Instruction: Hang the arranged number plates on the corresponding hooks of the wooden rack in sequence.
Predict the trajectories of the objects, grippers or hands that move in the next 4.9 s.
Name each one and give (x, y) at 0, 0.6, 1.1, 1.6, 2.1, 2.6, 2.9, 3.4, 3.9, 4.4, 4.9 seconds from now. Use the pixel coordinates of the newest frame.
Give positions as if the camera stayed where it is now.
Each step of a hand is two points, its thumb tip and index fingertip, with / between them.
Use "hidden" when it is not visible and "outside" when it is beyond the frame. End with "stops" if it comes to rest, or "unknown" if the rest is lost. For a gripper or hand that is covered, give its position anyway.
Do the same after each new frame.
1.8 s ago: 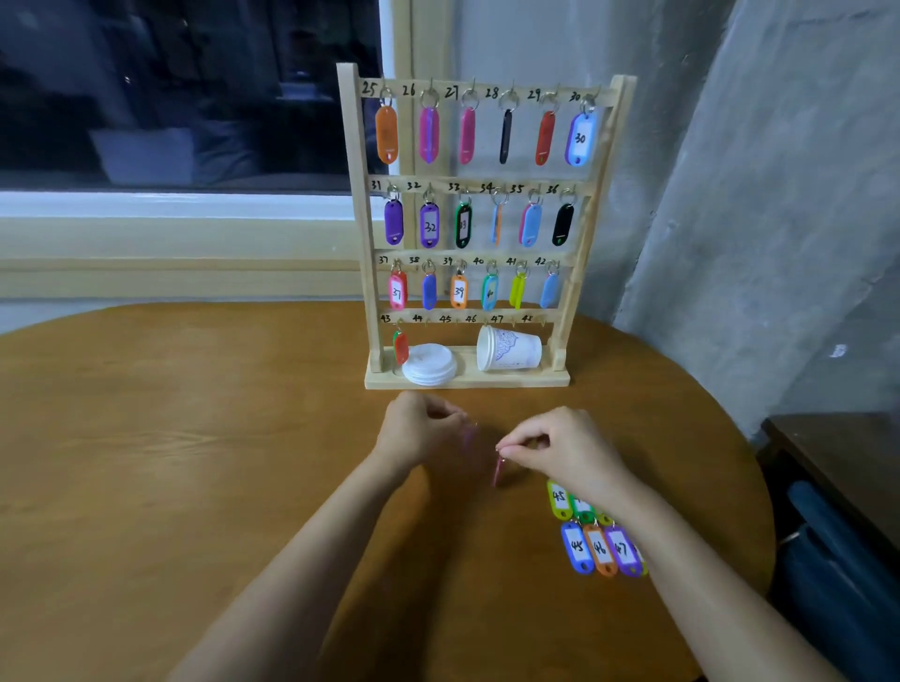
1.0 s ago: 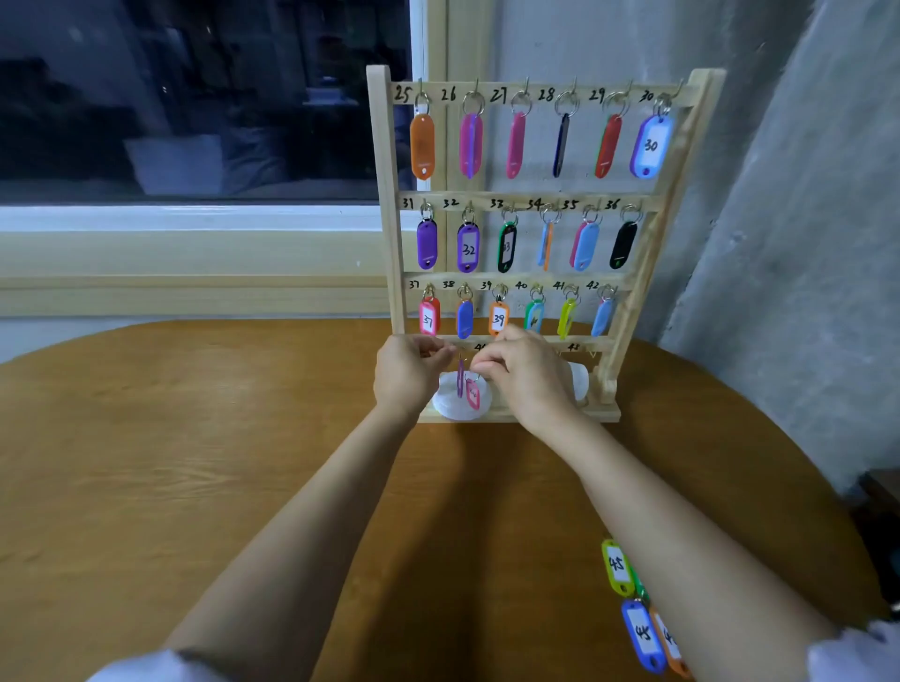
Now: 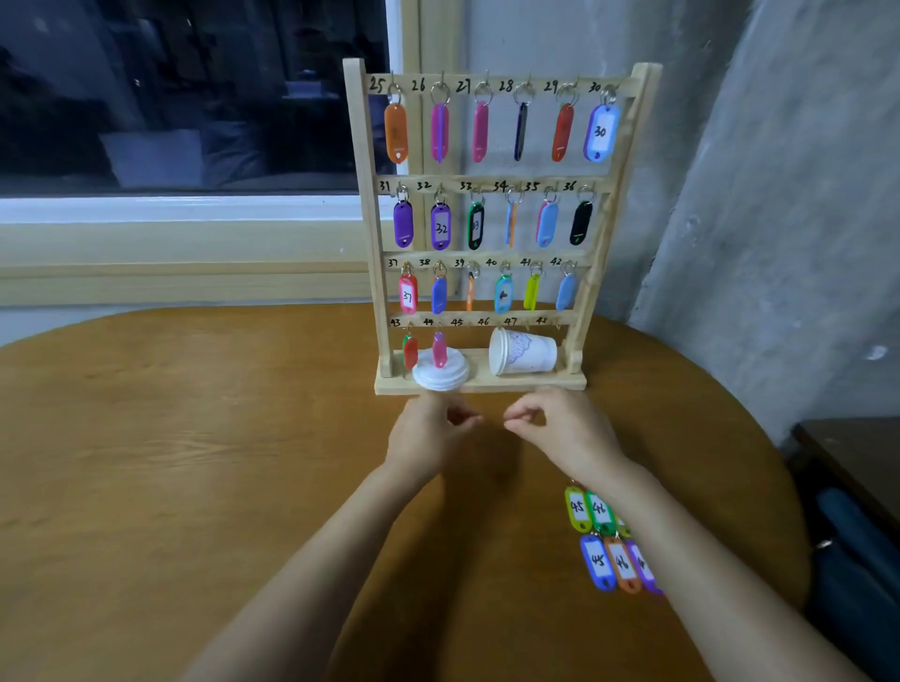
yellow key tag 45: (578, 509) (578, 509) (578, 513) (558, 493) (481, 423) (471, 350) (470, 337) (462, 344) hidden hidden hidden
blue key tag 45: (598, 561) (598, 561) (601, 563) (574, 522) (503, 423) (480, 367) (477, 362) (469, 353) stops
left hand: (478, 418)/(476, 416) (570, 487)/(573, 470) (563, 477)/(567, 477) (539, 459)/(540, 464) (468, 392)/(469, 398) (460, 326)/(463, 332) (461, 315)/(460, 324) (451, 333)/(457, 332) (521, 412)/(521, 411) (602, 497)/(601, 476) (584, 478)/(591, 479)
right hand: (504, 419)/(502, 414) (603, 495)/(598, 492) (589, 527)/(593, 524) (580, 482)/(576, 485) (509, 397)/(507, 400) (486, 334)/(482, 342) (481, 326)/(477, 333) (480, 326)/(479, 329) (579, 412)/(573, 416) (620, 504)/(617, 501) (602, 526)/(597, 508)

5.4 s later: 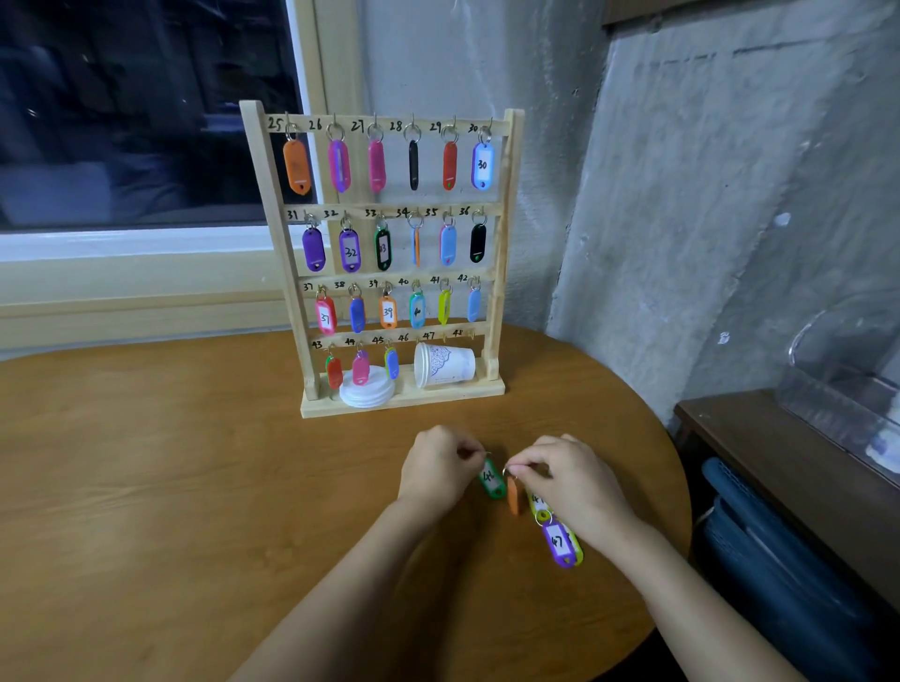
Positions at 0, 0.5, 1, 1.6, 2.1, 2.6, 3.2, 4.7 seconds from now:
green key tag 46: (491, 478) (430, 408) (417, 358) stops
orange key tag 46: (512, 494) (458, 409) (433, 366) (424, 359) stops
yellow key tag 47: (539, 506) (539, 506) (539, 506) (539, 506) (539, 506) (539, 506) (537, 497) (448, 357)
purple key tag 47: (560, 543) (560, 543) (560, 543) (560, 543) (560, 543) (560, 543) (558, 545) (461, 379)
left hand: (480, 450)/(484, 453) (423, 378)/(424, 384) (409, 334)/(413, 337) (408, 339)/(408, 341) (445, 395)/(444, 391) (513, 482)/(518, 462) (519, 475)/(526, 476) (439, 335)/(439, 340)
right hand: (509, 462)/(504, 466) (463, 381)/(460, 386) (426, 337)/(426, 340) (424, 333)/(423, 340) (461, 398)/(457, 387) (550, 477)/(545, 471) (538, 509)/(542, 508) (464, 353)/(461, 359)

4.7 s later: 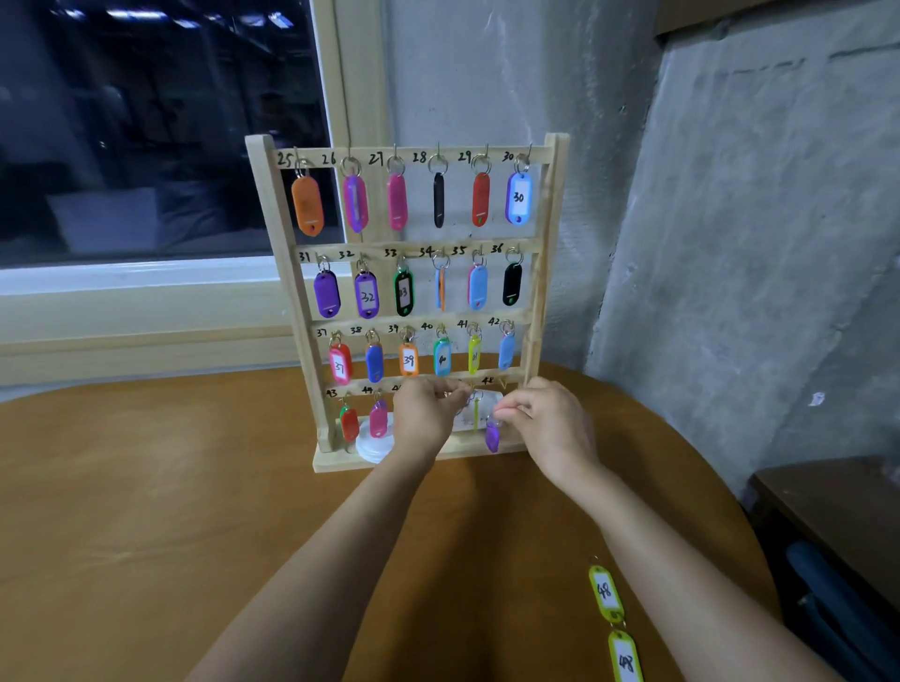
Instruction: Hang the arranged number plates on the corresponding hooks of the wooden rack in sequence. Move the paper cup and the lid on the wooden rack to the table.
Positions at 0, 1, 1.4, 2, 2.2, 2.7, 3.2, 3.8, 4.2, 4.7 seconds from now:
purple key tag 47: (492, 435) (475, 411) stops
yellow key tag 48: (606, 593) (606, 593) (606, 593) (595, 576) (584, 571) (551, 535) (526, 472) (501, 409) stops
yellow key tag 48: (626, 658) (626, 658) (626, 658) (626, 658) (616, 655) (575, 561) (531, 445) (508, 410) stops
left hand: (467, 385)/(467, 390) (476, 428)/(475, 423) (559, 539)/(560, 522) (579, 544)/(582, 543) (565, 539)/(565, 540) (528, 502)/(531, 504) (500, 397)/(501, 404) (497, 372)/(497, 376) (479, 394)/(483, 389) (398, 463)/(383, 443)
right hand: (496, 409)/(492, 415) (489, 418)/(493, 411) (585, 528)/(583, 522) (618, 613)/(614, 596) (607, 628)/(606, 617) (573, 531)/(567, 532) (531, 426)/(529, 429) (513, 380)/(511, 387) (510, 389)/(509, 386) (493, 433)/(508, 392)

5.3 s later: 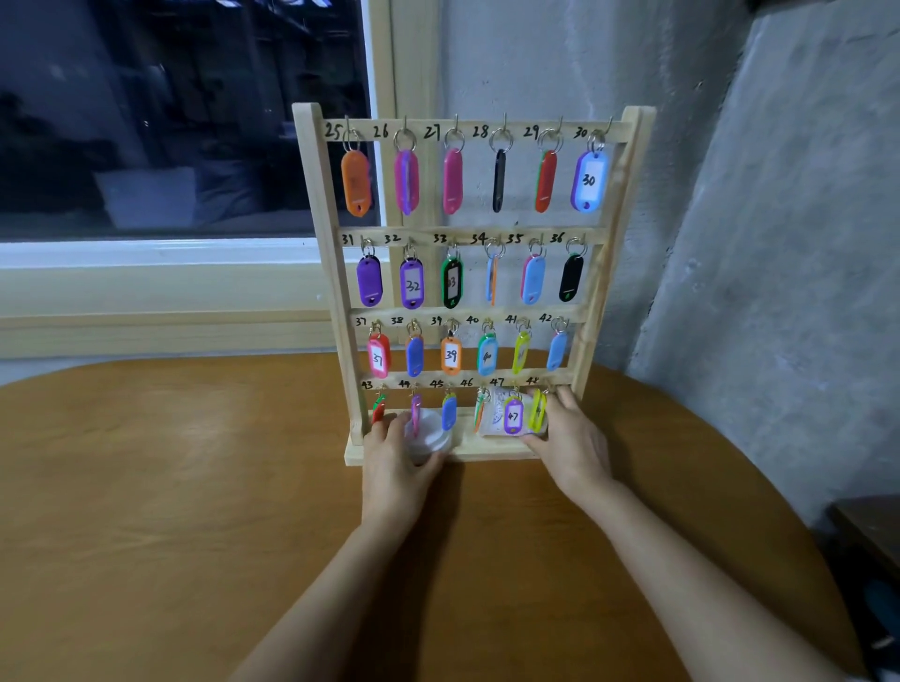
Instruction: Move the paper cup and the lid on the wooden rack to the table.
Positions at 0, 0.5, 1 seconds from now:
white plastic cup lid: (426, 435) (476, 476) (630, 475)
white paper cup: (512, 412) (581, 463) (754, 518)
left hand: (446, 445)/(418, 420) (499, 498)/(462, 451) (656, 504)/(624, 456)
right hand: (519, 431)/(537, 402) (581, 493)/(597, 445) (710, 553)/(746, 519)

